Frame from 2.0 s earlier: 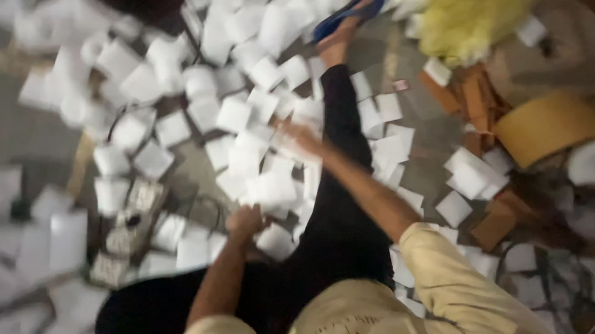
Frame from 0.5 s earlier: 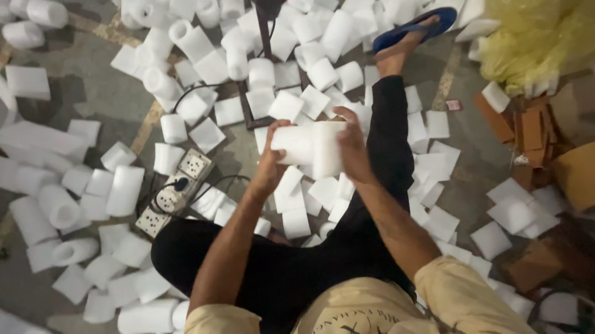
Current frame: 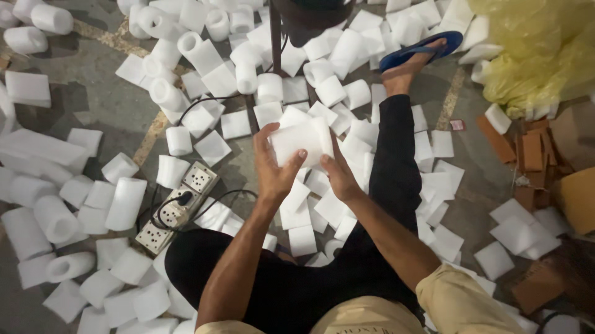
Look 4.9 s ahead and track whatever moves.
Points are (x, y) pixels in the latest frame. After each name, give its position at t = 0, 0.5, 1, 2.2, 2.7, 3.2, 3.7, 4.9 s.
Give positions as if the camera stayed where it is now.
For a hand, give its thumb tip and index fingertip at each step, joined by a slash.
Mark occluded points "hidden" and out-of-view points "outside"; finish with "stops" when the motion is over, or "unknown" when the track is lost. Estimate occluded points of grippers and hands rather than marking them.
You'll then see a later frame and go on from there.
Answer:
white foam tube: (295, 145) (272, 93) (273, 88) (289, 119) (263, 73) (298, 132) hidden hidden
white foam square: (323, 140) (316, 91) (306, 90) (317, 104) (301, 73) (319, 121) hidden hidden
white foam tube: hidden hidden hidden hidden hidden hidden (286, 194) (313, 149)
left hand: (303, 152)/(277, 126) (276, 91)/(251, 74) (280, 80)/(250, 64) (295, 126)/(266, 96) (266, 71)/(240, 52) (299, 138)/(281, 114) (300, 204)/(294, 186) (311, 155)/(294, 126)
right hand: (324, 156)/(321, 127) (329, 83)/(305, 84) (321, 86)/(300, 82) (329, 117)/(312, 111) (319, 68)/(299, 68) (317, 144)/(320, 127) (388, 113)/(382, 109) (348, 173)/(358, 134)

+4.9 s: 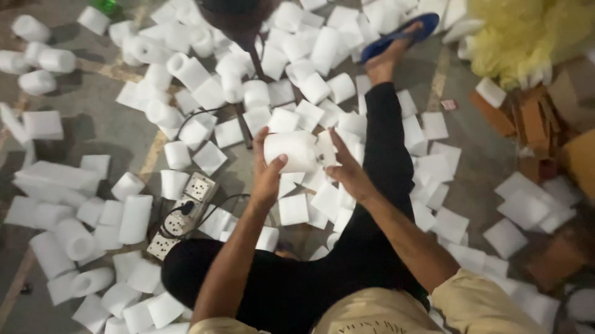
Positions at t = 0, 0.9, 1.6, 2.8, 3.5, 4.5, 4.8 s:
white foam tube: (289, 151) (263, 140) (241, 112) (270, 148) (245, 121) (276, 149) (344, 155)
white foam square: (326, 151) (290, 132) (280, 102) (295, 133) (283, 102) (294, 132) (356, 137)
left hand: (286, 157)/(269, 131) (267, 146)/(243, 127) (243, 113)/(222, 99) (268, 178)/(234, 126) (254, 131)/(225, 107) (278, 163)/(253, 137) (286, 186)/(277, 165)
right hand: (327, 169)/(334, 131) (294, 141)/(291, 116) (293, 98)/(274, 103) (301, 163)/(298, 112) (298, 108)/(280, 104) (296, 150)/(298, 135) (392, 113)/(388, 114)

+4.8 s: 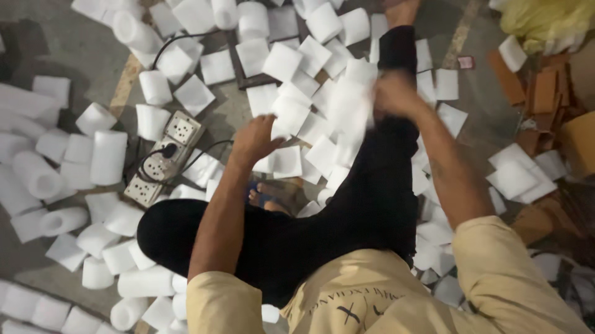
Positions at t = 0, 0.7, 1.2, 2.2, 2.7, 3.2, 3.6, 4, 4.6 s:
white foam tube: hidden (259, 173) (287, 110) (259, 87) (215, 15) (245, 84) (270, 107) (257, 91) (216, 22)
white foam square: hidden (290, 113) (320, 107) (295, 77) (281, 24) (273, 68) (302, 94) (287, 74) (269, 21)
left hand: (283, 140)/(275, 116) (275, 175)/(277, 165) (281, 123)/(270, 99) (266, 94)/(233, 63) (222, 7)/outside (262, 94)/(216, 62) (264, 125)/(232, 71) (263, 102)/(236, 71) (215, 23)/outside
right hand: (406, 66)/(402, 67) (278, 141)/(268, 119) (314, 120)/(328, 93) (300, 83)/(288, 66) (298, 7)/(285, 10) (296, 83)/(285, 57) (298, 128)/(299, 63) (302, 88)/(290, 57) (284, 6)/(263, 13)

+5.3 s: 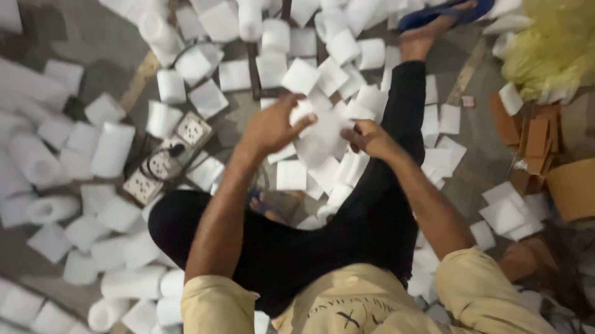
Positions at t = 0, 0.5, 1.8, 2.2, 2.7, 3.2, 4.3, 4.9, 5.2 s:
white foam tube: hidden hidden hidden hidden hidden hidden (351, 256) (340, 162) (317, 131)
white foam square: hidden hidden hidden hidden hidden hidden (366, 118) (388, 130) (354, 129)
white foam tube: hidden (380, 52) (343, 49) (344, 62) (357, 89) (336, 170) (327, 161) stops
white foam tube: hidden hidden (329, 4) (329, 4) (318, 45) (289, 153) (294, 170) stops
long white foam tube: hidden hidden (353, 16) (334, 39) (345, 64) (321, 141) hidden hidden hidden
left hand: (313, 121)/(302, 97) (271, 117)/(253, 91) (324, 42)/(302, 21) (315, 16)/outside (310, 62)/(303, 49) (280, 169)/(273, 138) (348, 258)/(351, 236) (334, 178)/(331, 134) (307, 146)/(302, 98)
right hand: (344, 134)/(344, 128) (383, 92)/(381, 88) (357, 54)/(364, 27) (352, 55)/(354, 23) (365, 83)/(359, 64) (349, 152)/(350, 137) (351, 157)/(346, 121) (383, 140)/(394, 107) (357, 132)/(360, 98)

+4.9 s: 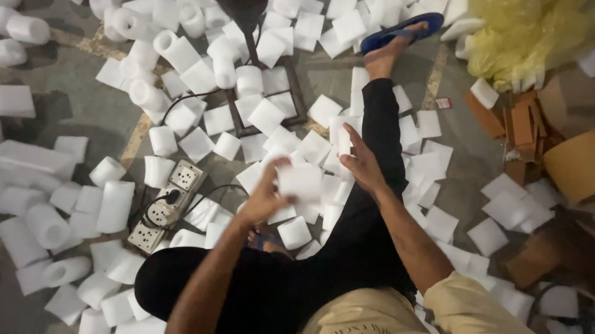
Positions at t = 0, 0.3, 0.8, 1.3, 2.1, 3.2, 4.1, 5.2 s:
white foam tube: (299, 184) (269, 160) (256, 148) (216, 83) (267, 145) (213, 79) (379, 67) hidden
white foam square: (343, 147) (304, 153) (286, 136) (267, 83) (290, 124) (261, 73) (396, 57) hidden
white foam tube: (303, 184) (303, 184) (303, 184) (303, 184) (303, 184) (303, 184) (303, 184) (294, 156)
left hand: (295, 200)/(289, 160) (263, 175)/(251, 135) (263, 154)/(231, 127) (214, 76)/(191, 62) (280, 168)/(248, 138) (218, 78)/(188, 58) (287, 168)/(280, 149) (302, 170)/(286, 143)
right hand: (338, 157)/(346, 125) (304, 155)/(305, 124) (288, 148)/(280, 128) (277, 64)/(262, 72) (312, 123)/(284, 124) (276, 60)/(256, 60) (401, 105)/(395, 108) (306, 149)/(323, 118)

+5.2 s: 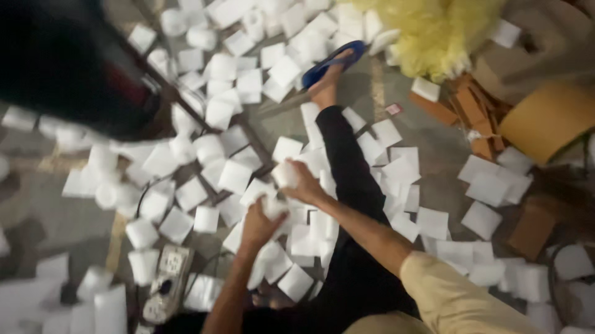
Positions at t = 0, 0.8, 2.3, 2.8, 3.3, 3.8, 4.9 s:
white foam tube: (272, 206) (176, 226) (191, 231) (154, 223) (107, 188) (197, 206) hidden
white foam square: (285, 175) (225, 196) (231, 199) (224, 177) (193, 148) (225, 182) hidden
white foam tube: (251, 260) (251, 260) (251, 260) (251, 260) (251, 260) (251, 260) (244, 245)
left hand: (284, 216)/(261, 196) (205, 216)/(168, 203) (202, 242)/(174, 204) (185, 216)/(151, 195) (135, 176)/(115, 162) (203, 213)/(183, 192) (261, 257)/(248, 236)
right hand: (282, 194)/(287, 161) (228, 203)/(219, 186) (245, 230)/(234, 178) (235, 179)/(224, 171) (203, 139)/(191, 143) (241, 199)/(240, 189) (270, 225)/(267, 213)

